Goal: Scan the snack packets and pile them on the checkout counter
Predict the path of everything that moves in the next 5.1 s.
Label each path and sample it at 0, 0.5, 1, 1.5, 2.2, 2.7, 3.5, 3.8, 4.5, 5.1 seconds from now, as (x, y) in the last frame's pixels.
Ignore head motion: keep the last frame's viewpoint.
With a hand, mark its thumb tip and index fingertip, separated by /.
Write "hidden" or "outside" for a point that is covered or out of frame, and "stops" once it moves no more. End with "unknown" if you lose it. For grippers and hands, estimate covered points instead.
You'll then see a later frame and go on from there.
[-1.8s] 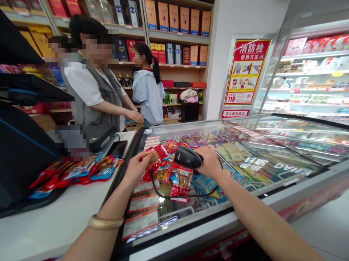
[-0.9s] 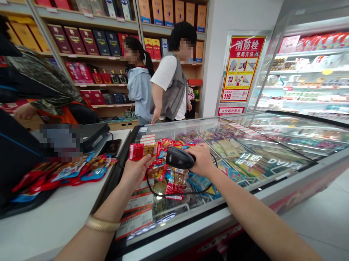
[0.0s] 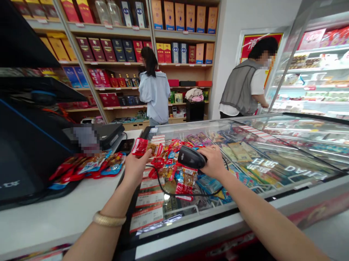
red snack packet: hidden hidden hidden (161, 156) (161, 158) (161, 154) (159, 146) (159, 146) (108, 135) (87, 152)

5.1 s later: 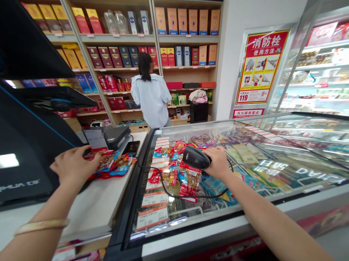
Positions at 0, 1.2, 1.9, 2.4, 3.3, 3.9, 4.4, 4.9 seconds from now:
red snack packet: (162, 177) (166, 156) (162, 151) (165, 153) (133, 159) (129, 162) stops
red snack packet: (191, 181) (191, 181) (191, 181) (191, 181) (191, 181) (191, 181) (188, 170) (160, 154)
left hand: (105, 152)/(95, 152) (162, 153)/(164, 155) (169, 155)/(166, 152) (171, 157)/(170, 155) (132, 162)/(134, 162) (176, 170)/(169, 170) (190, 181)/(183, 166) (159, 161)/(159, 148)

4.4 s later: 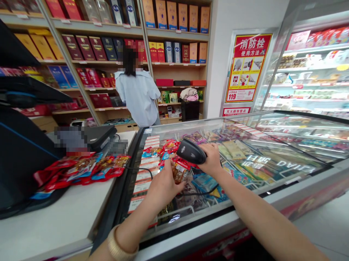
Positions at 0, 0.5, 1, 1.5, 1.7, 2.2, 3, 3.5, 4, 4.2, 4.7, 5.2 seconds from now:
black handheld barcode scanner: (191, 152) (192, 153) (186, 160) (185, 161) (186, 160) (187, 158) stops
red snack packet: (179, 170) (149, 155) (147, 155) (148, 155) (150, 153) (120, 159) (116, 162) (116, 162) (116, 162) (116, 162) hidden hidden
red snack packet: hidden hidden hidden hidden hidden (153, 152) (153, 152) (143, 148) (148, 150) (147, 151) (121, 152) (125, 157)
left hand: (181, 181)/(174, 166) (147, 162)/(148, 148) (142, 163)/(151, 149) (144, 164)/(152, 149) (147, 161)/(147, 148) (125, 159)/(114, 161) (153, 159)/(160, 150) (147, 151)/(137, 141) (153, 153)/(143, 143) (153, 153)/(143, 143) (121, 152)/(126, 146) (132, 159)/(130, 153)
right hand: (192, 158)/(193, 152) (193, 159)/(193, 153) (191, 163)/(189, 158) (191, 164)/(188, 159) (191, 163)/(188, 158) (192, 162)/(189, 157) stops

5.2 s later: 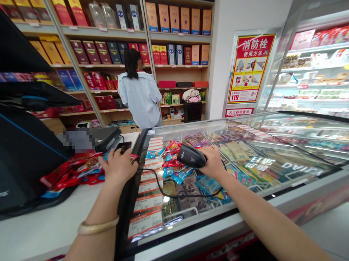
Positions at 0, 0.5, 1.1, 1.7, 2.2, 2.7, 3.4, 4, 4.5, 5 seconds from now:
red snack packet: (130, 157) (122, 162) (122, 162) (122, 162) (122, 162) hidden hidden hidden hidden hidden
blue snack packet: (155, 154) (155, 154) (153, 145) (162, 153) (153, 152) (137, 154) (114, 158) stops
red snack packet: hidden hidden hidden hidden hidden (172, 163) (174, 162) (158, 153) (155, 155) (154, 155)
left hand: (137, 160)/(135, 154) (163, 162)/(165, 155) (156, 152)/(147, 140) (162, 159)/(162, 146) (152, 154)/(151, 139) unknown

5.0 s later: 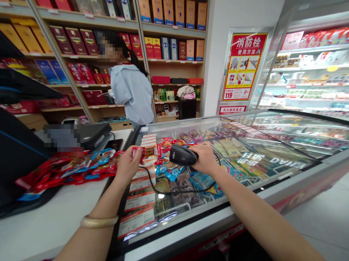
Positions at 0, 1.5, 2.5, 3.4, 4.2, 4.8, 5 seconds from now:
black handheld barcode scanner: (183, 156) (188, 148) (187, 149) (186, 151) (185, 150) (187, 150) (188, 150)
red snack packet: (146, 153) (116, 159) stops
blue snack packet: (162, 170) (162, 170) (163, 160) (149, 144) (156, 146) (96, 144) (97, 146)
left hand: (142, 148)/(143, 151) (166, 158)/(165, 149) (163, 161)/(166, 153) (148, 150)/(141, 149) (156, 153)/(149, 153) (95, 150)/(94, 149) (96, 158)/(92, 158)
right hand: (189, 161)/(186, 155) (190, 154)/(191, 148) stops

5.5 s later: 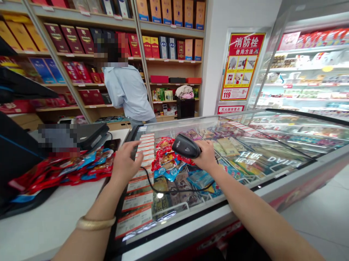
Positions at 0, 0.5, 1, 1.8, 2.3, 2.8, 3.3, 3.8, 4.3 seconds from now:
black handheld barcode scanner: (187, 146) (185, 147) (185, 147) (181, 157) (181, 156) (183, 155) (184, 152) stops
red snack packet: (160, 162) (158, 161) (149, 154) (143, 153) (143, 153) (85, 138) (117, 153) (112, 159) (112, 159)
blue snack packet: hidden hidden (163, 170) (163, 170) (163, 170) (163, 170) (163, 170) (162, 166) (151, 155)
left hand: (139, 152)/(140, 145) (158, 166)/(162, 158) (143, 154)/(145, 152) (142, 149)/(138, 153) (141, 150)/(138, 152) (86, 146)/(87, 148) (123, 147)/(122, 143) (162, 172)/(164, 165) (150, 152)/(147, 155)
right hand: (187, 154)/(188, 147) (187, 154)/(188, 148) (188, 155)/(188, 149) (187, 162)/(184, 156) (187, 161)/(184, 155) (186, 160)/(184, 154) (186, 158)/(185, 152) stops

